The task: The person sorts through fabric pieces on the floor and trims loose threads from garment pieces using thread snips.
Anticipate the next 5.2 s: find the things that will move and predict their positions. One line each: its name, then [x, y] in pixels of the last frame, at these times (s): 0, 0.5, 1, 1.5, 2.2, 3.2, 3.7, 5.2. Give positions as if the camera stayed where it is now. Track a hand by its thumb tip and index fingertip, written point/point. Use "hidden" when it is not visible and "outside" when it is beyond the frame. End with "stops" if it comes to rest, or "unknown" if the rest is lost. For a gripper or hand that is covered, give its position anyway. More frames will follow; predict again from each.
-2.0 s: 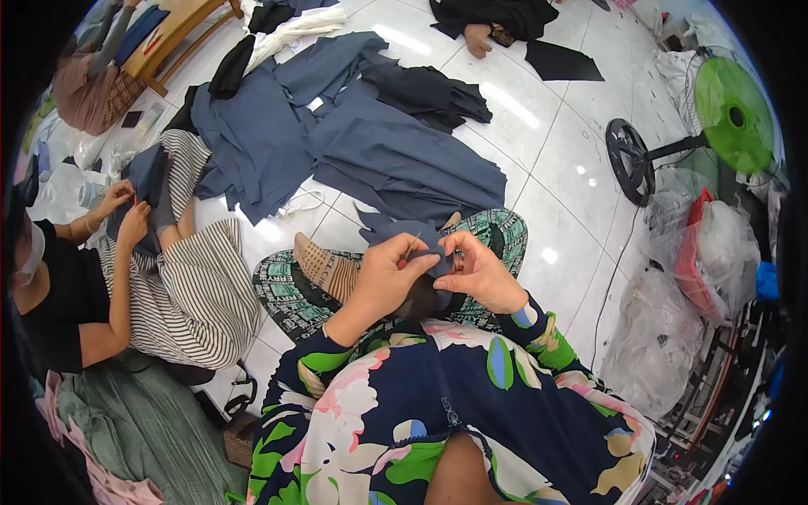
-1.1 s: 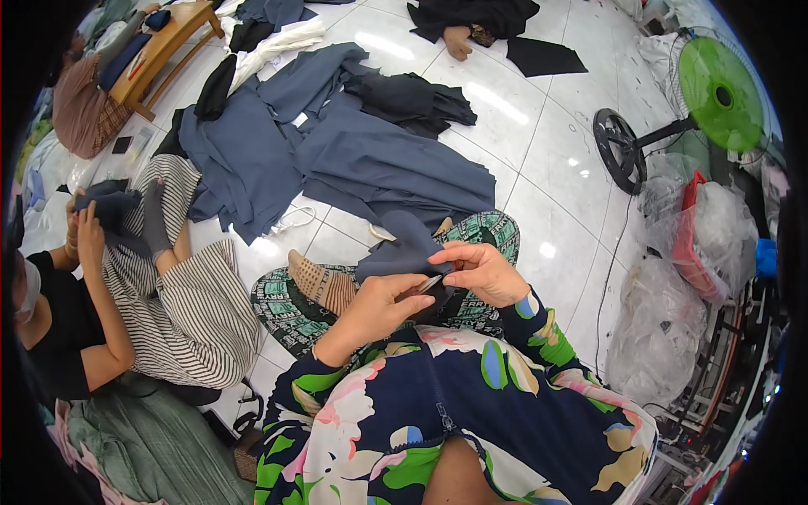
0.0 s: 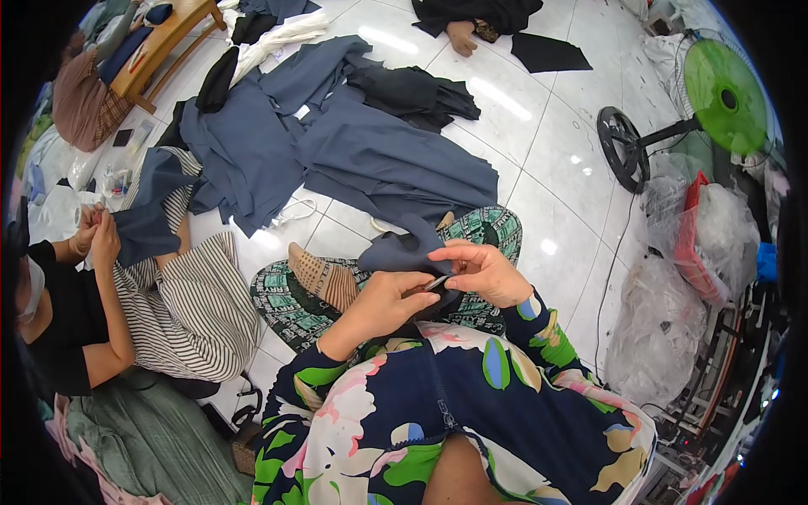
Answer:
small blue-gray fabric piece: [407, 255] [408, 250] [407, 251] [404, 252] [401, 259] [415, 262] [421, 258] [418, 239]
red thread snips: [433, 284] [431, 283] [432, 285] [433, 285] [430, 284] [381, 254] [406, 246] [402, 243]
left hand: [434, 298]/[431, 287] [433, 296]/[428, 287] [433, 298]/[429, 290] [436, 298]/[435, 289] [432, 299]/[429, 285] [419, 278]/[408, 246] [427, 254]/[419, 251] [410, 258]/[401, 238]
right hand: [450, 286]/[432, 258] [450, 287]/[431, 255] [450, 296]/[429, 259] [449, 296]/[429, 256] [450, 295]/[427, 252] [451, 302]/[423, 258] [437, 287]/[428, 246] [442, 269]/[427, 245]

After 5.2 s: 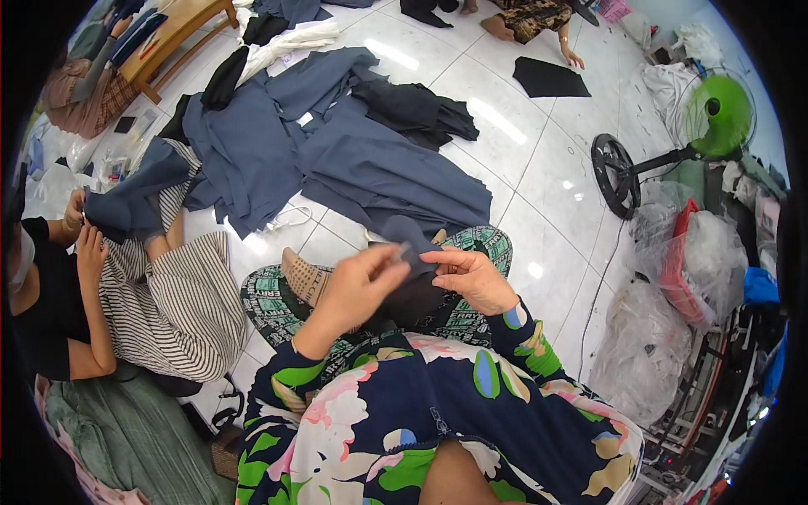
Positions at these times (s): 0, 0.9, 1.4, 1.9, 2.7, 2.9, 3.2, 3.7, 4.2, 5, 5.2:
small blue-gray fabric piece: [413, 252] [401, 262] [400, 263] [400, 264] [399, 262] [400, 262] [413, 259] [406, 266] [402, 256] [394, 260] [395, 259]
red thread snips: [398, 255] [419, 287] [418, 287] [421, 291] [417, 288] [415, 289] [390, 256] [378, 258] [402, 275] [415, 283] [414, 283]
left hand: [404, 270]/[396, 251] [423, 294]/[417, 288] [423, 294]/[417, 290] [422, 298]/[417, 292] [420, 295]/[414, 291] [419, 298]/[411, 293] [416, 269]/[408, 249] [408, 259]/[396, 256] [406, 287]/[401, 265] [415, 292]/[412, 280] [415, 293]/[412, 281]
right hand: [435, 283]/[421, 259] [433, 291]/[417, 266] [433, 290]/[418, 265] [433, 294]/[417, 262] [431, 298]/[413, 260] [434, 298]/[417, 254] [431, 305]/[411, 264] [419, 292]/[429, 268] [426, 283]/[412, 253] [424, 291]/[407, 254] [425, 292]/[409, 249]

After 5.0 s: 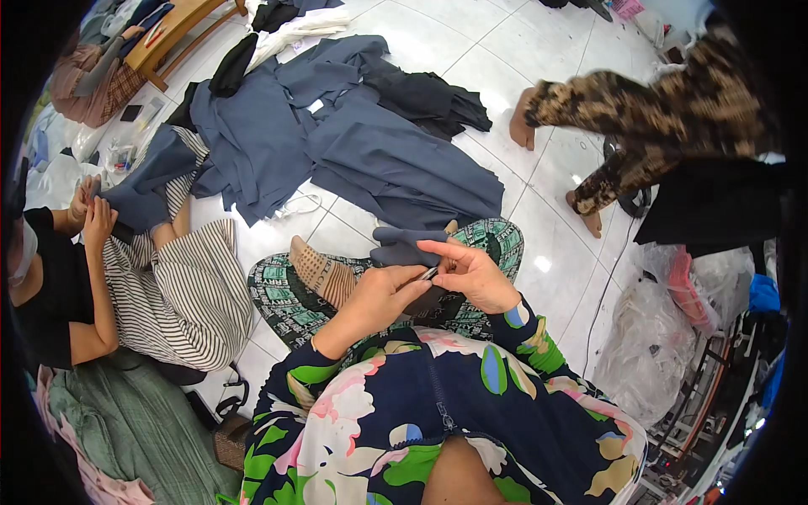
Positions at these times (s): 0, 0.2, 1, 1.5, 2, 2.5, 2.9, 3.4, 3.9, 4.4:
right hand: [435, 283]/[418, 245] [436, 284]/[421, 240] [438, 285]/[424, 235] [441, 288]/[429, 231] [439, 294]/[427, 234] [439, 300]/[428, 230] stops

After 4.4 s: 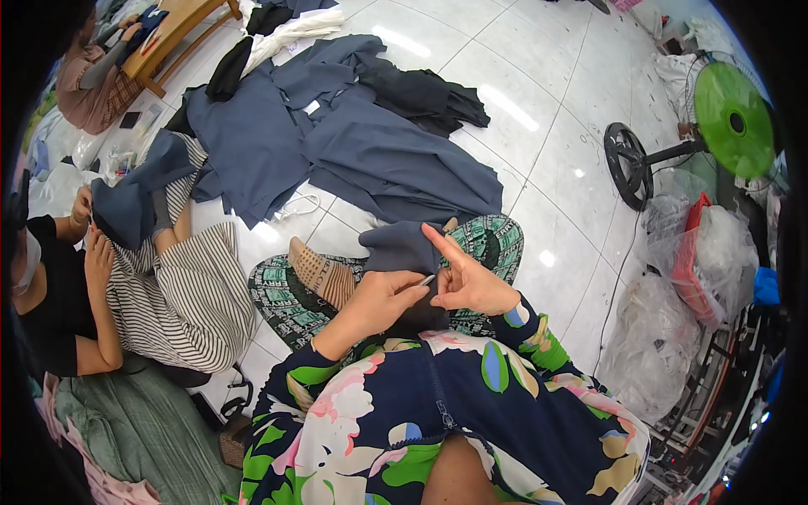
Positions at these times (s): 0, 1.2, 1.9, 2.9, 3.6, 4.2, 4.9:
small blue-gray fabric piece: [404, 254] [355, 255] [351, 280] [344, 275] [334, 270] [359, 257] [393, 257]
red thread snips: [424, 282] [307, 231] [291, 247] [290, 236] [294, 253] [309, 232] [314, 239]
left hand: [422, 292]/[422, 284] [333, 223]/[329, 226] [327, 234]/[327, 238] [309, 230]/[314, 232] [304, 236]/[307, 240] [332, 220]/[326, 210] [347, 241]/[344, 235]
right hand: [437, 303]/[424, 228] [371, 250]/[363, 248] [348, 256]/[340, 250] [344, 248]/[332, 243] [338, 238]/[326, 235] [376, 226]/[355, 219] [645, 481]/[651, 479]

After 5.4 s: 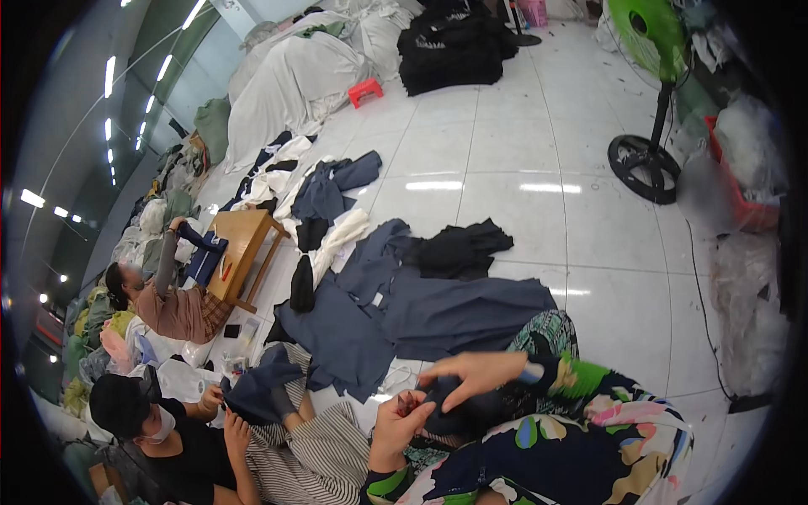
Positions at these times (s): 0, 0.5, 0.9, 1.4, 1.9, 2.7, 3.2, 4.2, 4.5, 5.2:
small blue-gray fabric piece: [461, 404] [448, 421] [451, 416] [448, 373] [454, 387] [451, 393] [453, 398] [443, 395] [422, 310] [443, 225]
red thread snips: [405, 403] [390, 417] [387, 412] [377, 376] [388, 378] [406, 381] [422, 375] [474, 351] [491, 342] [441, 359]
left hand: [429, 403]/[424, 402] [416, 421]/[414, 417] [416, 414]/[405, 394] [398, 371]/[389, 356] [418, 357]/[413, 354] [413, 369]/[407, 368] [424, 370]/[418, 368] [404, 377]/[406, 378] [495, 352]/[491, 334] [454, 355]/[464, 351]
right hand: [447, 405]/[420, 378] [420, 415]/[420, 416] [425, 412]/[427, 410] [424, 340]/[420, 345] [428, 347]/[424, 357] [431, 351]/[427, 361] [431, 356]/[426, 365] [428, 355]/[425, 366] [393, 243]/[403, 249] [410, 149]/[412, 160]

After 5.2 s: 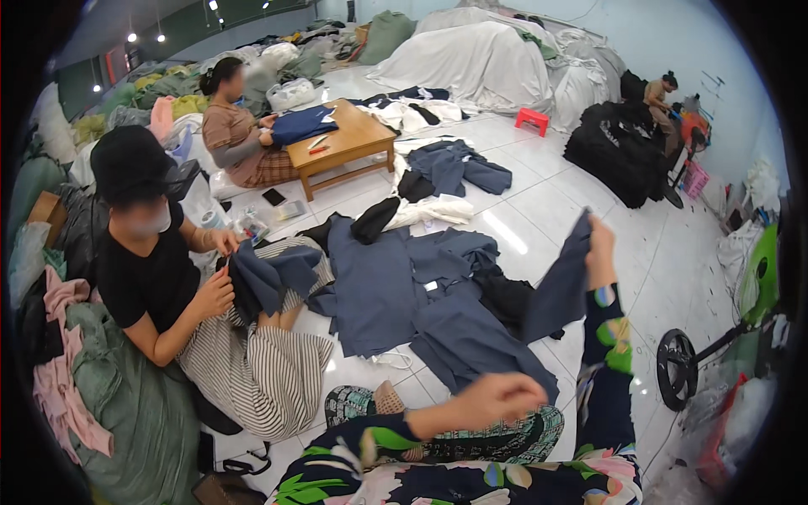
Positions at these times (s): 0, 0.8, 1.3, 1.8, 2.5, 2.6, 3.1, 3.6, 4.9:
small blue-gray fabric piece: [559, 285] [429, 429] [436, 434] [436, 422] [436, 430] [435, 423] hidden hidden [436, 396]
red thread snips: [520, 393] [421, 402] [428, 419] [433, 412] [432, 402] [414, 391] hidden hidden hidden
left hand: [536, 398]/[541, 400] [435, 409]/[432, 395] [445, 428]/[435, 423] [449, 420]/[437, 414] [448, 410]/[439, 411] [435, 401]/[426, 399] [449, 427]/[450, 400] unknown
right hand: [591, 212]/[584, 220] [433, 429]/[433, 407] [451, 441]/[451, 427] [448, 435]/[444, 424] [452, 429]/[446, 412] [508, 441]/[489, 409] outside outside [617, 458]/[603, 446]

